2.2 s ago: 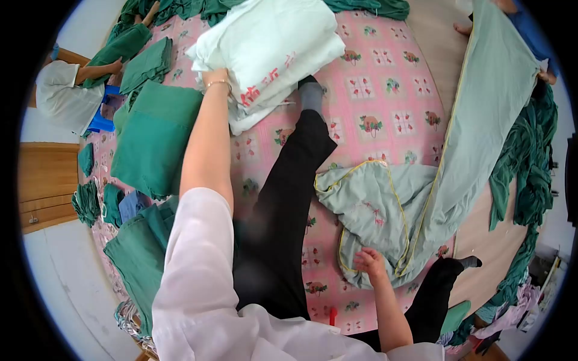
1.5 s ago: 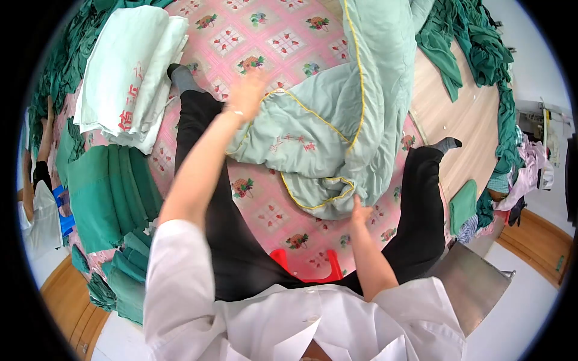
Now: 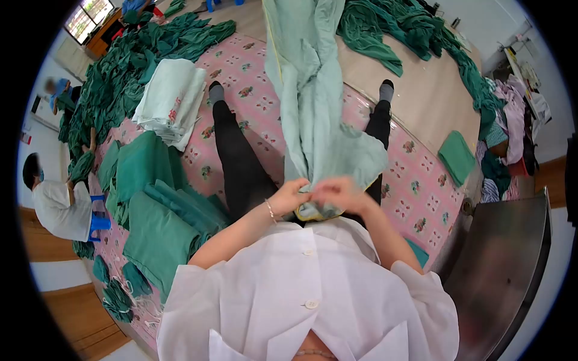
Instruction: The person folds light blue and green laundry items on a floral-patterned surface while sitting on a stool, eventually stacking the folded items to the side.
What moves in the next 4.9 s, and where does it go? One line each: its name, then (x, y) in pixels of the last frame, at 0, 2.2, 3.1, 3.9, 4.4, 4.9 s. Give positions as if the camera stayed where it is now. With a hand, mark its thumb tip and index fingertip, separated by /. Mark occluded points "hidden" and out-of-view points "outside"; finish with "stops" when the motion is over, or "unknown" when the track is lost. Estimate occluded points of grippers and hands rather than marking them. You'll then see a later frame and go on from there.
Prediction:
light blue-green quilt with yellow trim: (314, 117) (333, 54) (208, 63) (316, 98) (295, 108) (286, 109)
right hand: (328, 196)/(324, 190) (324, 92)/(326, 91) (300, 111)/(295, 108) (467, 155)/(465, 144) (448, 137)/(447, 127) (455, 139)/(453, 133)

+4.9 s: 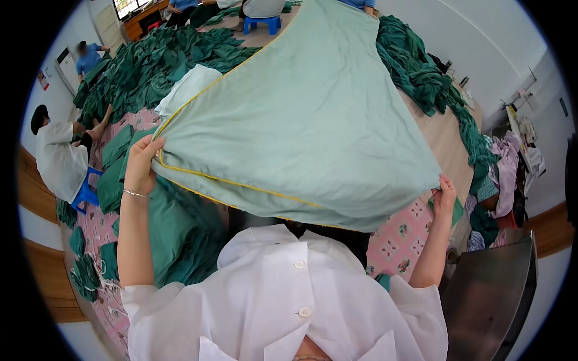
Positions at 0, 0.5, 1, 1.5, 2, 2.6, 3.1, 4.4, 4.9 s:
light blue-green quilt with yellow trim: (307, 131) (307, 147) (298, 143) (309, 152) (301, 125) (306, 127) (309, 150) (307, 163) (306, 162)
left hand: (162, 138)/(164, 141) (217, 178)/(218, 149) (307, 236)/(320, 226) (281, 138)/(288, 138) (265, 147)/(278, 151) (287, 181)/(288, 181) (268, 150)/(278, 156) (280, 185)/(271, 183) (286, 186)/(279, 189)
right hand: (442, 178)/(441, 173) (407, 161)/(408, 149) (303, 151)/(298, 157) (295, 74)/(285, 61) (347, 183)/(346, 180) (335, 199)/(338, 199) (343, 177)/(343, 180) (334, 195)/(343, 191) (327, 179)/(329, 180)

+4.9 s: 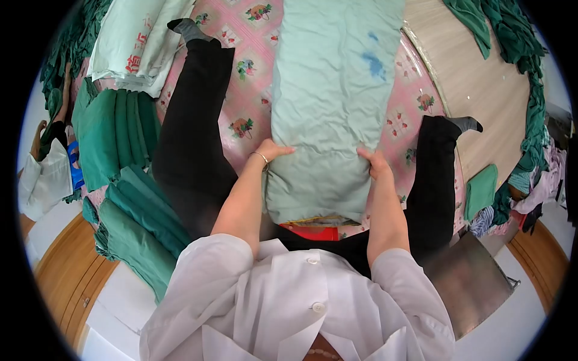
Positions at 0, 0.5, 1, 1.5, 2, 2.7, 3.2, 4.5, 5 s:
light blue-green quilt with yellow trim: (330, 108) (361, 81) (387, 178) (328, 96) (328, 98) (337, 102) (355, 45) (311, 114) (131, 306)
left hand: (293, 155)/(283, 146) (283, 80)/(291, 38) unknown
right hand: (360, 151)/(362, 142) (465, 153)/(468, 114) unknown

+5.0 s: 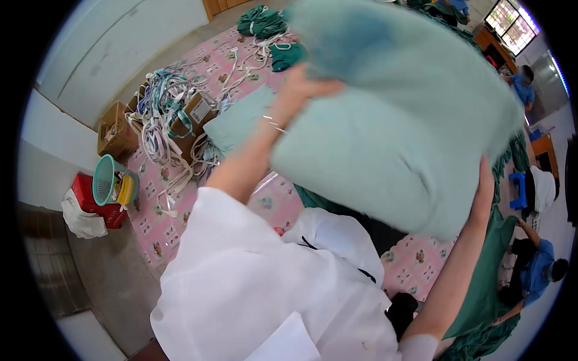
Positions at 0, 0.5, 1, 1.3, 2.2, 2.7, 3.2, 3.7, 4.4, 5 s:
light blue-green quilt with yellow trim: (397, 122) (257, 110) (278, 116) (381, 153) stops
green sheet: (483, 275) (483, 275) (483, 275) (483, 275) (465, 283) (477, 292) (460, 287) (443, 282) (477, 276) (480, 289)
left hand: (313, 71)/(313, 64) (229, 133)/(220, 135) (213, 122)/(202, 127) (276, 54)/(262, 44) (440, 247)/(442, 249) (428, 272)/(434, 277) (432, 275)/(433, 278) (455, 253)/(456, 249) (475, 268)/(473, 270) (489, 248)/(488, 250)
right hand: (481, 139)/(464, 133) (431, 183)/(440, 170) (425, 264)/(427, 261) (419, 292)/(417, 290) (434, 295)/(435, 294) (445, 324)/(447, 316) (429, 323)/(430, 321) (431, 305)/(431, 308) (463, 289)/(463, 288) (466, 329)/(469, 330)

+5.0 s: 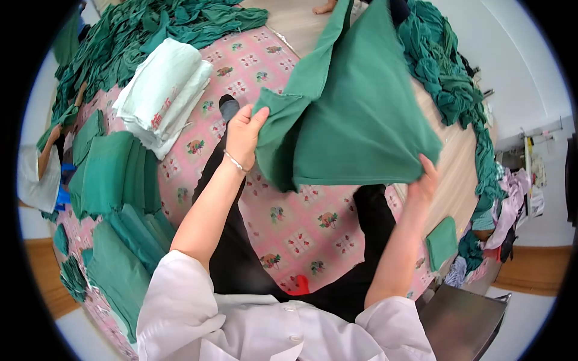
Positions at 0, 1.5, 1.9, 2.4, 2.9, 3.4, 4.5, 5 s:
green sheet: (357, 113) (407, 54) (405, 82) (399, 104) (326, 111) (377, 82) (360, 145) (364, 136)
left hand: (266, 109)/(270, 109) (273, 165)/(265, 155) (268, 132)/(267, 130) (174, 104)/(171, 102) (217, 92)/(213, 90) (302, 148)/(296, 153) (347, 241)/(349, 236) (271, 203)/(300, 213)

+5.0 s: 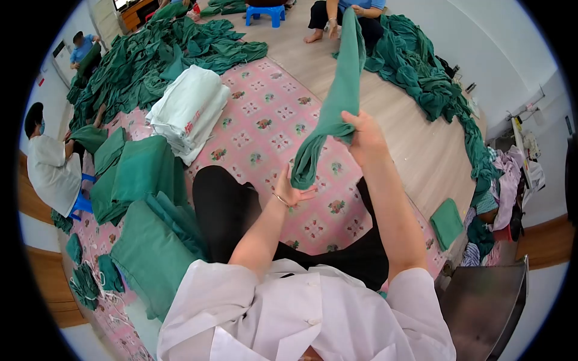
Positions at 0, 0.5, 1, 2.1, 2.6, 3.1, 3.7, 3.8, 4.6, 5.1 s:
green sheet: (341, 95) (330, 118) (323, 139) (326, 163) (316, 171) (328, 149) (353, 178) (337, 230) (325, 219) (117, 283)
left hand: (292, 161)/(313, 166) (285, 186)/(283, 182) (283, 176)/(283, 173) (303, 128)/(306, 129) (293, 157)/(284, 158) (309, 110)/(308, 113) (288, 241)/(289, 223) (285, 253)/(283, 238) (295, 190)/(287, 179) (134, 330)/(120, 324)
right hand: (348, 110)/(342, 107) (347, 195)/(347, 192) (348, 192)/(347, 187) (371, 151)/(370, 152) (339, 165)/(348, 165) (366, 141)/(361, 143) (398, 252)/(396, 241) (374, 273)/(374, 263) (382, 222)/(385, 209) (69, 205)/(57, 174)

